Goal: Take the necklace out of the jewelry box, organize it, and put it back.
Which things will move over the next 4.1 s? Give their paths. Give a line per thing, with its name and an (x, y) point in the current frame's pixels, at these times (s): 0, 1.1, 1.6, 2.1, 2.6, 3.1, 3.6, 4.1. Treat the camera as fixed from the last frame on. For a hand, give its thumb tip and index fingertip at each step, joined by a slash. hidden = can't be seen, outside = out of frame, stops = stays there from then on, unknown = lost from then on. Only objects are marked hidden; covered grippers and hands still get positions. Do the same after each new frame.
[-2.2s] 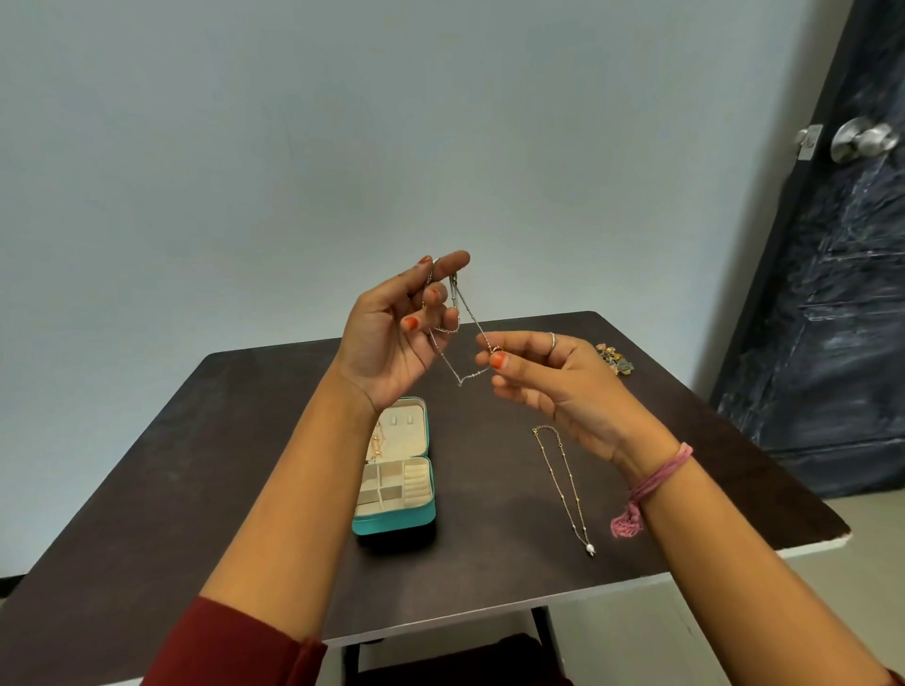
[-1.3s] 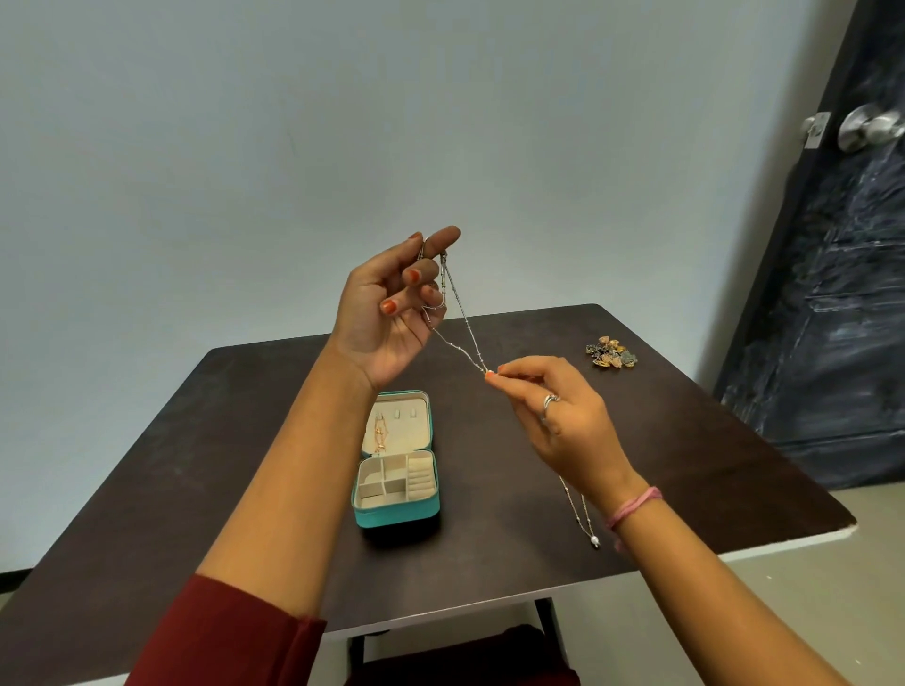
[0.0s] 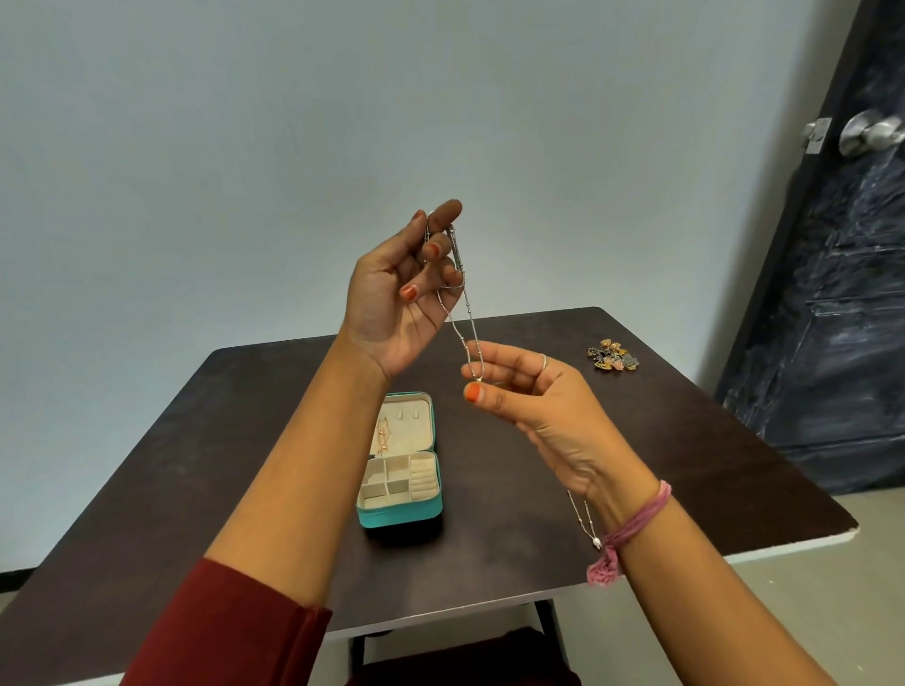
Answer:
silver chain necklace with pendant: (458, 300) (461, 287) (477, 302) (478, 337) (482, 364) (473, 344) (462, 321) (445, 321)
left hand: (427, 222)/(464, 211) (426, 233)/(465, 216) (443, 248)/(478, 230) (460, 291)/(491, 291) (497, 307)/(495, 358) (469, 281)/(516, 343) (422, 259)/(503, 307) (393, 269)/(471, 282)
right hand: (472, 400)/(468, 350) (488, 351)/(504, 341) (482, 366)/(508, 353) (492, 342)/(489, 347) (485, 333)/(484, 345) (515, 331)/(490, 313) (461, 366)/(463, 347) (446, 379)/(447, 369)

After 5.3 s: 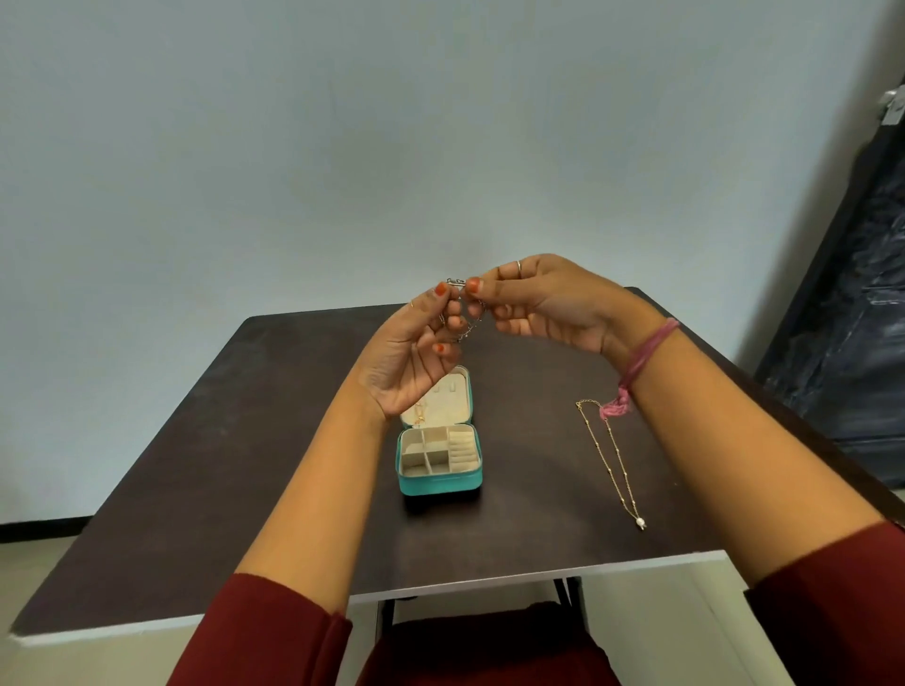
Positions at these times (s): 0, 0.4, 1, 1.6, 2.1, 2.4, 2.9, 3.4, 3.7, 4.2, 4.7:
silver chain necklace with pendant: (460, 304) (434, 300) (432, 378) (437, 391) (439, 396) (438, 395) (438, 395) (439, 398) (435, 407) stops
left hand: (454, 291)/(463, 294) (425, 310)/(432, 312) (396, 385)/(369, 385) (400, 404)/(391, 387) (399, 407)/(381, 381) (402, 407)/(384, 387) (401, 411)/(383, 400) (400, 411)/(380, 400) (397, 409)/(383, 397) (400, 407)/(394, 398) (388, 378)/(383, 375)
right hand: (469, 287)/(460, 297) (429, 280)/(427, 286) (423, 343)/(423, 346) (425, 354)/(425, 350) (434, 366)/(434, 356) (438, 371)/(430, 357) (429, 371)/(430, 349) (433, 373)/(417, 346) (442, 354)/(439, 335) (462, 409)/(471, 389) (450, 420)/(459, 403)

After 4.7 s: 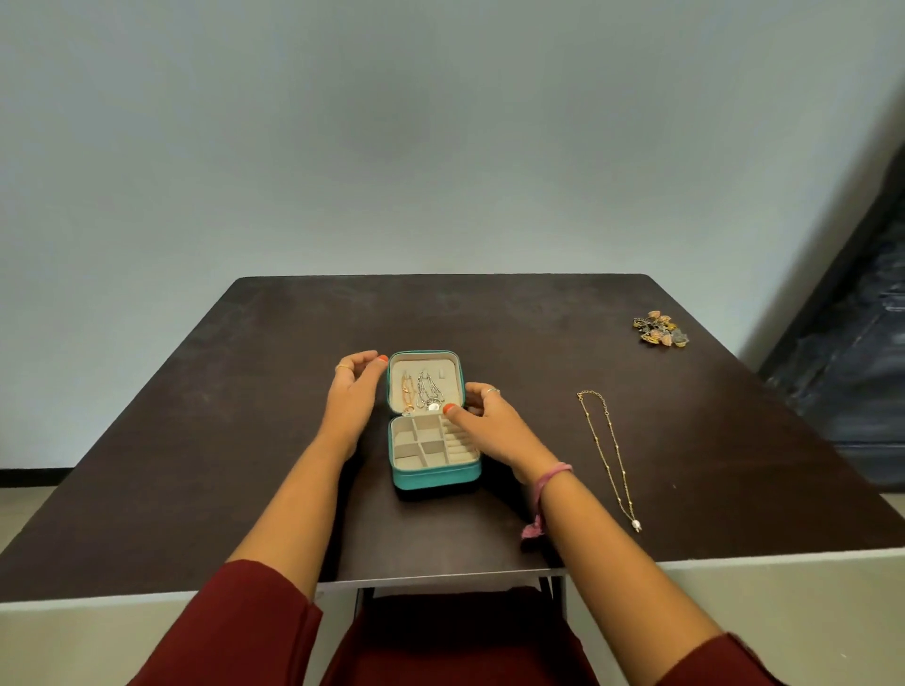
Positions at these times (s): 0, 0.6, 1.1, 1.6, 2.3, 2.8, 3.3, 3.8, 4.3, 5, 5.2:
gold chain necklace with pearl pendant: (608, 457) (609, 456) (610, 452) (592, 360) (553, 359) (526, 337) (550, 365) (552, 350) (523, 320) (539, 349) (539, 358)
teal jewelry box: (431, 421) (448, 430) stops
left hand: (383, 356)/(378, 351) (460, 288)/(463, 280) (494, 296)/(502, 289) (538, 259)/(558, 264) (545, 258)/(575, 277) (507, 204)/(541, 216) (554, 275)/(574, 306) (543, 255)/(550, 305) (500, 232)/(531, 233) (548, 315)/(560, 338) (542, 309)/(542, 352)
right hand: (446, 404)/(456, 387) (597, 390)/(592, 384) (592, 372)/(584, 386) (584, 285)/(580, 301) (571, 273)/(561, 270) (530, 356)/(517, 334) (544, 292)/(549, 323) (576, 292)/(559, 301) (525, 348)/(515, 339) (544, 328)/(530, 310) (538, 331)/(531, 303)

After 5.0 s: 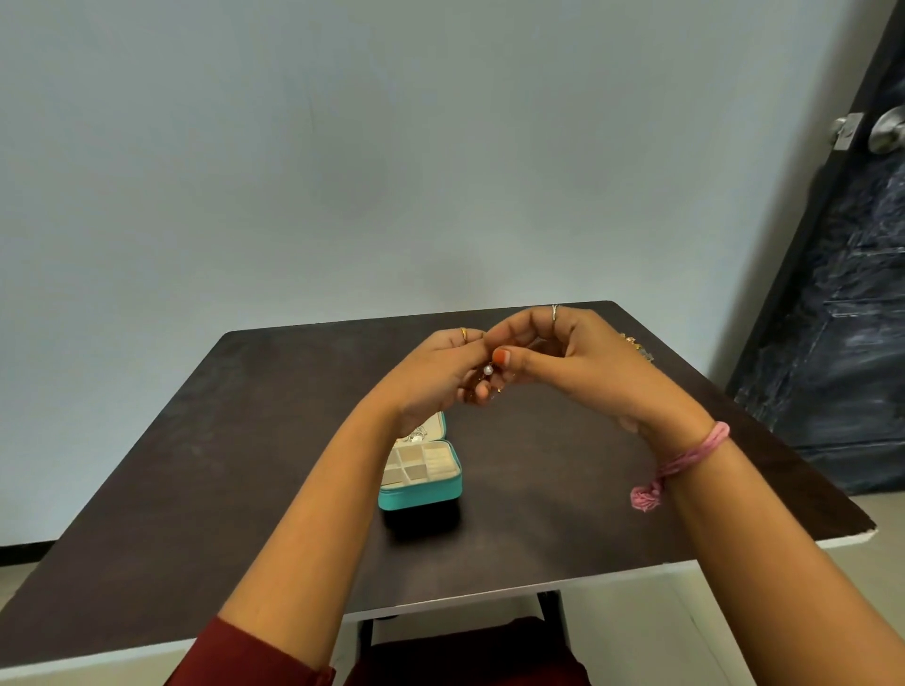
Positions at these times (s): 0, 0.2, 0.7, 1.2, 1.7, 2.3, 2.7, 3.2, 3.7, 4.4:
gold chain necklace with pearl pendant: (489, 373) (490, 380) (470, 373) (461, 381) (448, 348) (437, 345) (431, 356) (436, 389) (436, 418) (436, 421)
left hand: (503, 344)/(515, 364) (498, 339)/(500, 376) (454, 328)/(509, 343) (443, 335)/(471, 372) (448, 358)/(453, 348) (438, 374)/(431, 355) (362, 401)/(361, 395) (375, 421)/(363, 418) (379, 434)/(368, 418) (379, 440)/(369, 420)
right hand: (499, 356)/(485, 341) (494, 358)/(485, 335) (506, 355)/(486, 353) (466, 375)/(457, 368) (464, 341)/(451, 343) (438, 310)/(429, 308) (434, 325)/(426, 328) (434, 363)/(426, 365) (434, 392)/(428, 390) (429, 397)/(431, 382)

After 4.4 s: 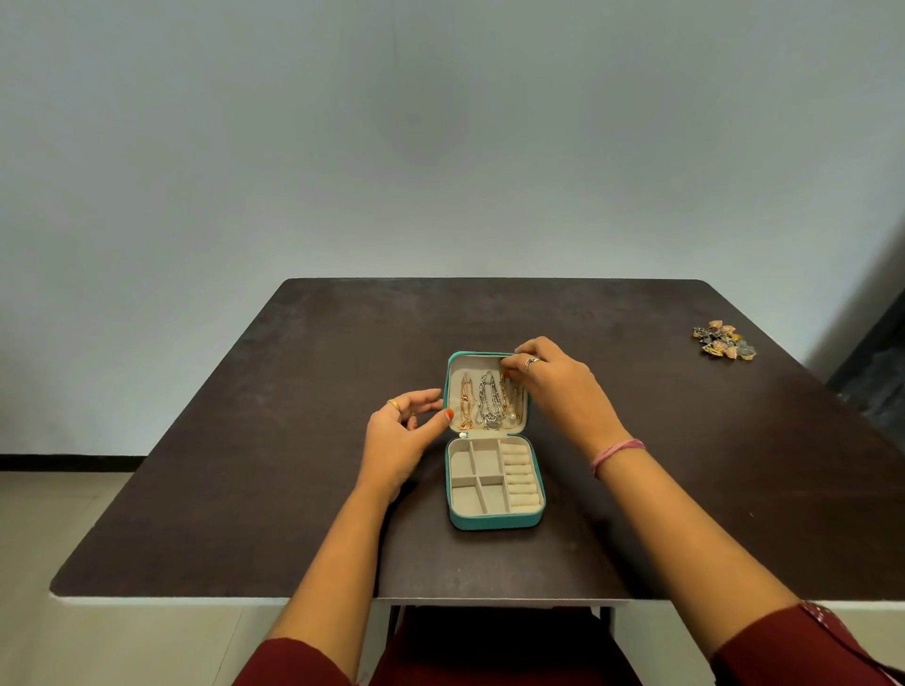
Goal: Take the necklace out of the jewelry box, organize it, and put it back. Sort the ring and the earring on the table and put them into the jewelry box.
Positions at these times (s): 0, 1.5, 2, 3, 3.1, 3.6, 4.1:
left hand: (451, 415)/(441, 392) (453, 415)/(444, 403) (449, 411)/(448, 411) (645, 359)/(627, 349) (661, 381)/(636, 365) (674, 395)/(640, 365) (670, 395)/(641, 369)
right hand: (509, 374)/(510, 358) (505, 368)/(501, 335) (541, 413)/(543, 387) (720, 413)/(759, 376) (728, 405)/(779, 368) (698, 351)/(728, 308) (688, 350)/(687, 334)

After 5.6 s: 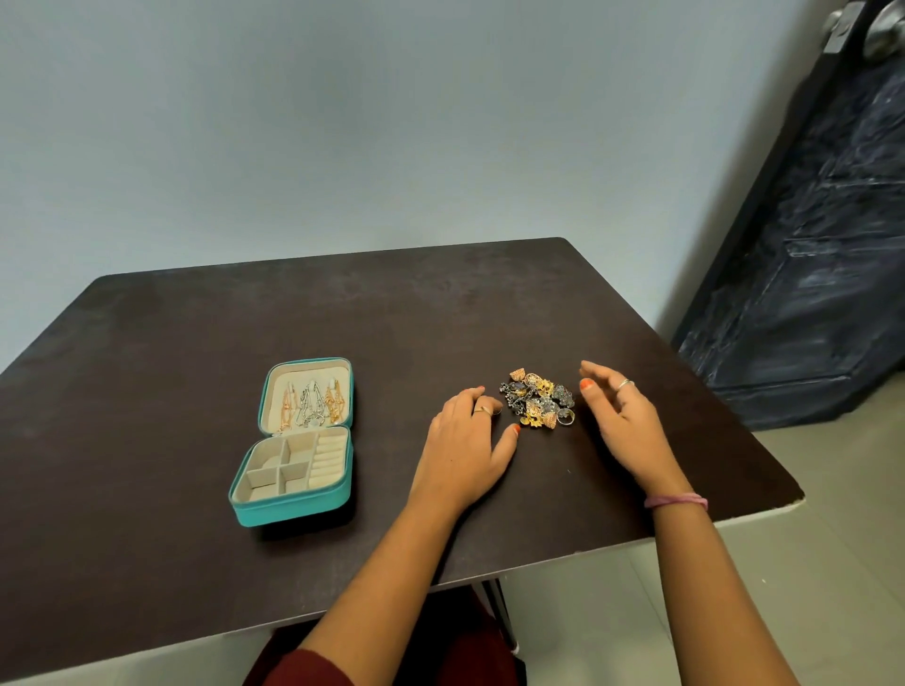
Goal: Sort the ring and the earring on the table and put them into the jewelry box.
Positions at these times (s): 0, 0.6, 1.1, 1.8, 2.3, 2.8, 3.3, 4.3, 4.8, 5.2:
gold ring: hidden (492, 408) (478, 406) (453, 432) (425, 419) (397, 395) stops
thin silver ring: (566, 417) (566, 417) (566, 417) hidden hidden hidden hidden (574, 424) (567, 409) (424, 416)
left hand: (513, 424)/(498, 405) (458, 474)/(464, 470) (455, 481)/(461, 478) (459, 479)/(466, 475) stops
right hand: (583, 384)/(579, 363) (529, 408)/(507, 404) (491, 399)/(468, 400) (454, 432)/(453, 431) (435, 420)/(430, 420) (409, 397)/(402, 389) (422, 377)/(403, 375) (584, 439)/(572, 429) (572, 424)/(564, 411) (424, 420)/(427, 421)

